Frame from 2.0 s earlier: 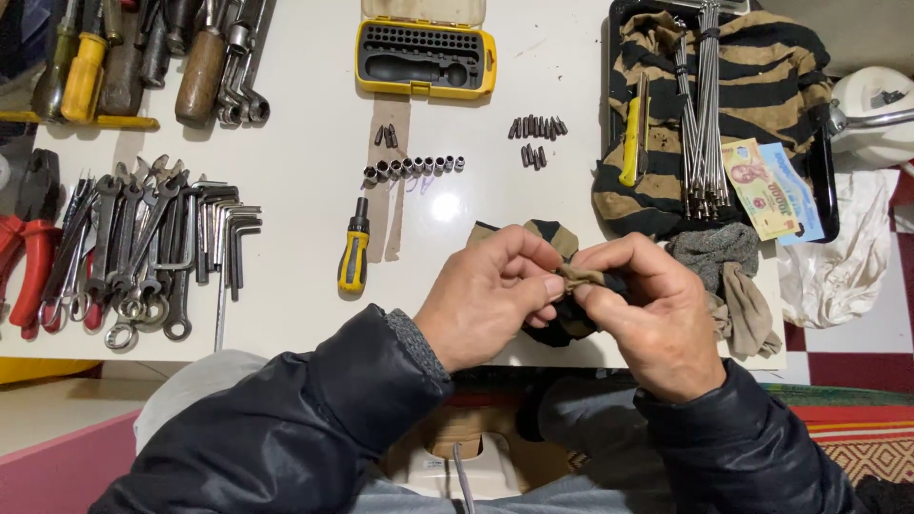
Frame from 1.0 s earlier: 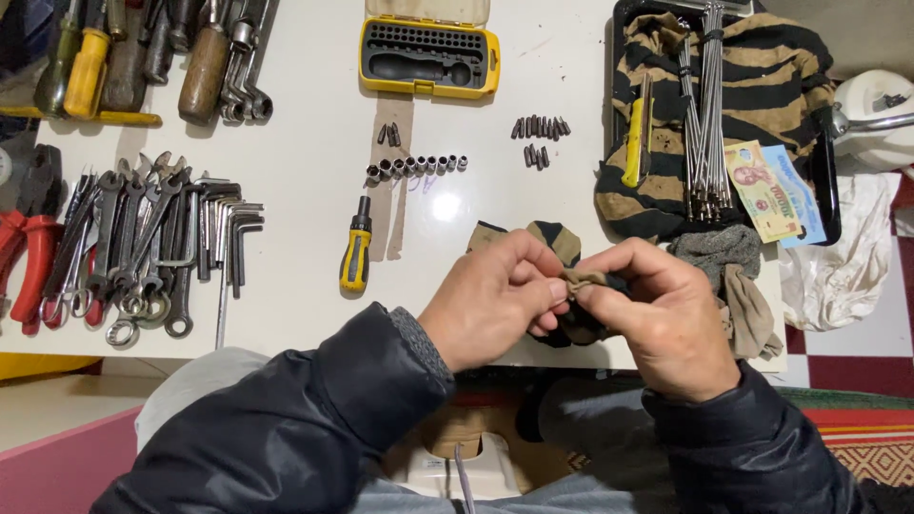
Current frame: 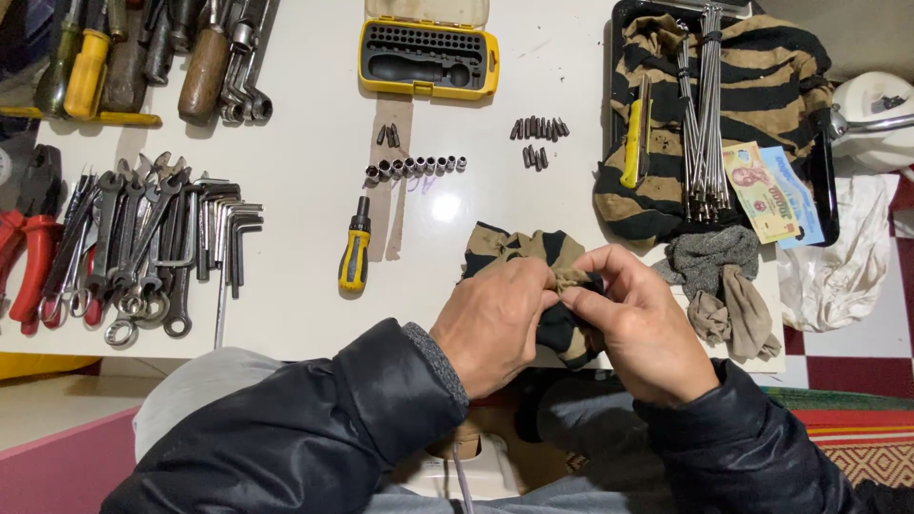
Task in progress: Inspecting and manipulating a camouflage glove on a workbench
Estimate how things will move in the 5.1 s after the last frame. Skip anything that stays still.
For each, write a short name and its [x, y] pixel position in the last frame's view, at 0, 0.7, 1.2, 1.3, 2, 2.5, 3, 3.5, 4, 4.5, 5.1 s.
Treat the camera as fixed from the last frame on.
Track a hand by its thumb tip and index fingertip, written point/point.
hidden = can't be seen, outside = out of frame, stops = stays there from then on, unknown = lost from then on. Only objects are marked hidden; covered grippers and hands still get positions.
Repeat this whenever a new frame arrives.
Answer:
left hand: [551, 295]/[538, 302] [547, 252]/[547, 290] [540, 253]/[539, 289] [547, 255]/[544, 290] [549, 277]/[545, 292] [547, 272]/[546, 275] [554, 277]/[543, 286] [559, 280]/[545, 284] [562, 272]/[562, 263] [552, 265]/[550, 263] [552, 282]/[561, 269]
right hand: [564, 292]/[572, 276] [588, 272]/[590, 251] [613, 261]/[624, 240] [580, 278]/[579, 254] [569, 287]/[574, 270] [572, 284]/[572, 265] [573, 292]/[582, 272] [577, 285]/[585, 263] [585, 279]/[591, 264] [604, 269]/[607, 243] [561, 287]/[569, 251]

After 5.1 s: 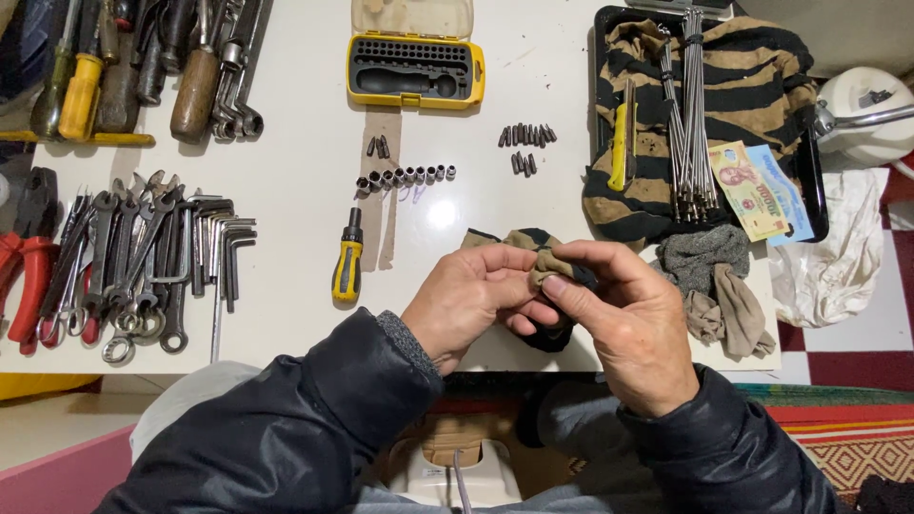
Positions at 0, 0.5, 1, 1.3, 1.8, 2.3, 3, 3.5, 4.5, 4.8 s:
black and tan striped cloth glove: [548, 277] [549, 276] [553, 280] [548, 277] [558, 281] [565, 282] [574, 268] [575, 264] [569, 272] [557, 278]
left hand: [542, 284]/[552, 271] [546, 280]/[559, 269] [544, 275]/[555, 264] [547, 280]/[561, 267] [547, 284]/[560, 275] [546, 284]/[555, 277] [550, 307]/[571, 266] [554, 304]/[580, 275] [550, 290]/[539, 280] [550, 298]/[543, 284]
right hand: [551, 288]/[558, 252] [558, 278]/[555, 254] [568, 273]/[563, 248] [554, 284]/[545, 258] [567, 268]/[566, 252] [575, 259]/[573, 239] [619, 239]/[620, 221] [617, 236]/[619, 214] [601, 251]/[598, 238] [565, 281]/[558, 264]

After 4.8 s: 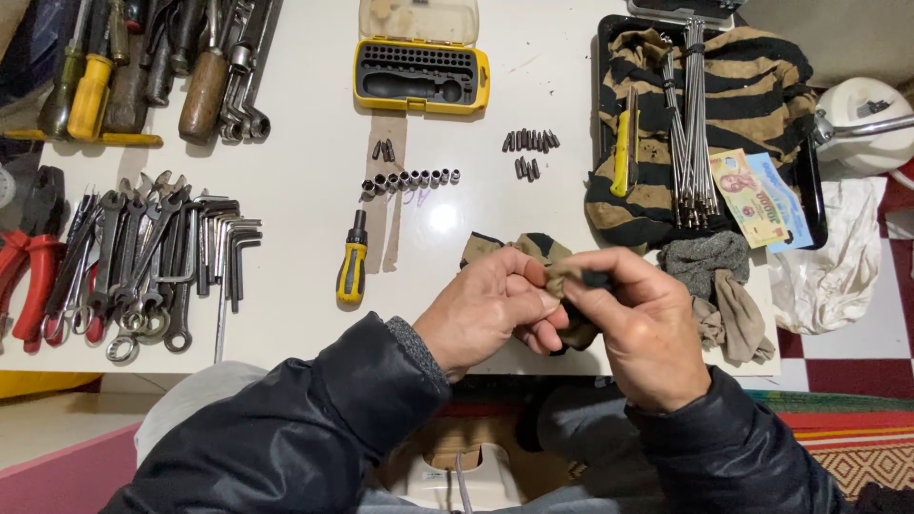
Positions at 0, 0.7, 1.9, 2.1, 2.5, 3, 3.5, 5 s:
black and tan striped cloth glove: [560, 283] [558, 288] [555, 291] [557, 289] [552, 280] [553, 287] [552, 283] [533, 282]
left hand: [553, 302]/[546, 289] [559, 293]/[549, 284] [550, 291]/[548, 276] [553, 287]/[554, 292] [541, 302]/[539, 314] [549, 290]/[550, 302] [546, 277]/[536, 309] [510, 243]/[511, 255]
right hand: [569, 285]/[561, 268] [566, 284]/[562, 268] [567, 294]/[566, 269] [572, 285]/[575, 265] [577, 303]/[567, 284] [568, 290]/[575, 262] [567, 297]/[566, 272] [555, 330]/[534, 287]

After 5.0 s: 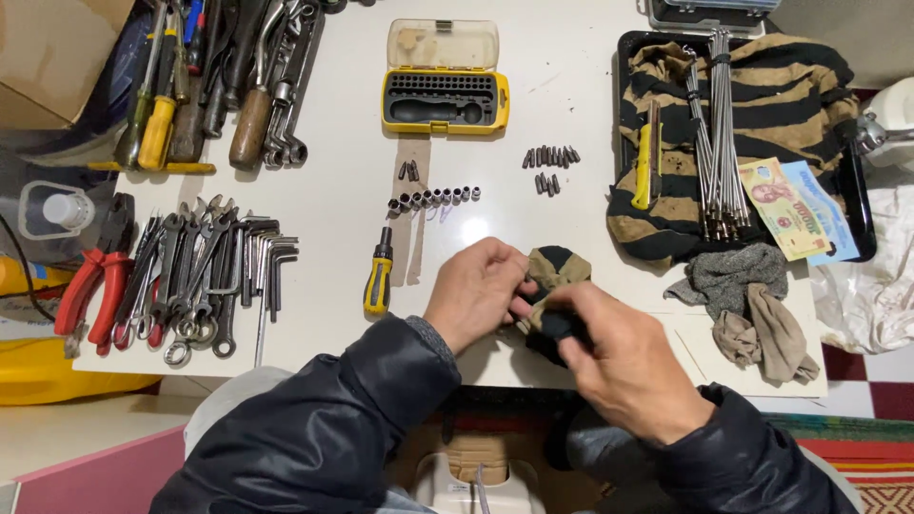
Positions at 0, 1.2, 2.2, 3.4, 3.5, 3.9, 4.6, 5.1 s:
black and tan striped cloth glove: [551, 297] [586, 295] [560, 292] [539, 299] stops
left hand: [527, 259]/[529, 270] [522, 175]/[514, 185] [385, 166]/[380, 170] [395, 173]/[389, 183] [395, 173]/[388, 183] [364, 166]/[374, 166] [353, 135]/[351, 148] [368, 155]/[356, 171]
right hand: [572, 346]/[550, 302] [590, 360]/[571, 353] [590, 356]/[559, 339] [600, 332]/[575, 306] [601, 331]/[575, 306] [581, 338]/[582, 295] [582, 314]/[585, 262] [582, 345]/[585, 294]

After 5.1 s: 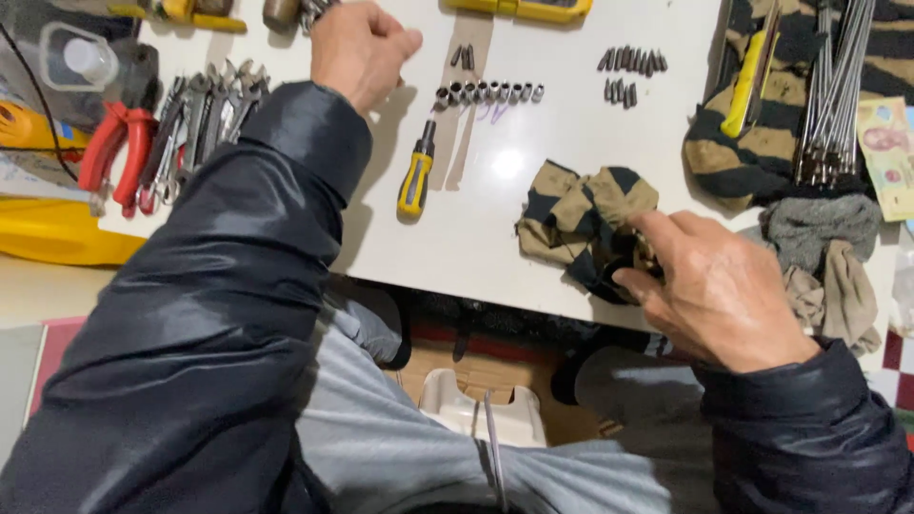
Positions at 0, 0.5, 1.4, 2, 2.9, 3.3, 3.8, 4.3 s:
small metal screwdriver bit: [456, 56] [456, 56] [456, 56] [456, 56] [456, 56] [457, 51] [455, 50] [441, 35]
left hand: [414, 33]/[399, 52] [436, 56]/[428, 64] [446, 63]/[438, 71] [452, 63]/[440, 69] [453, 65]/[440, 70] [437, 65]/[437, 77] [434, 62]/[435, 69] [427, 48]/[421, 63]
right hand: [624, 278]/[638, 224] [624, 281]/[640, 234] [622, 286]/[632, 238] [620, 286]/[627, 235] [623, 291]/[624, 236] [621, 291]/[626, 239] [640, 278]/[655, 263] [683, 263]/[680, 260]

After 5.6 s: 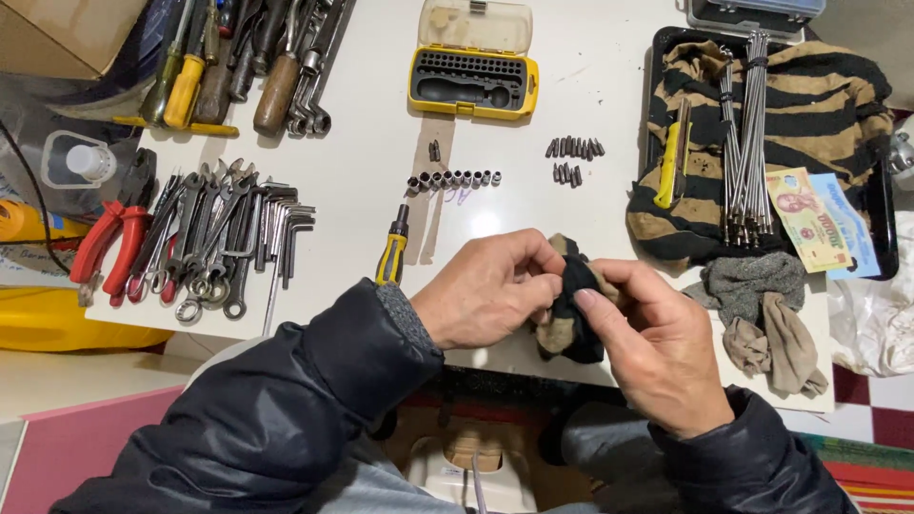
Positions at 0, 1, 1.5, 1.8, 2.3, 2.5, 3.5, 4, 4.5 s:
black and tan striped cloth glove: [568, 300] [569, 291] [575, 296] [566, 295] [568, 294] [567, 295] [586, 315] [573, 308] [593, 297]
left hand: [556, 284]/[558, 284] [561, 278]/[561, 297] [567, 278]/[562, 297] [567, 287]/[561, 308] [564, 291]/[560, 300] [567, 285]/[562, 299] [587, 302]/[574, 306] [585, 294]/[570, 319] [572, 274]/[564, 299]
right hand: [583, 301]/[581, 279] [586, 297]/[578, 280] [605, 291]/[610, 239] [593, 305]/[589, 284] [591, 307]/[581, 284] [592, 314]/[584, 285] [609, 312]/[609, 304] [605, 322]/[604, 312] [639, 284]/[643, 255]

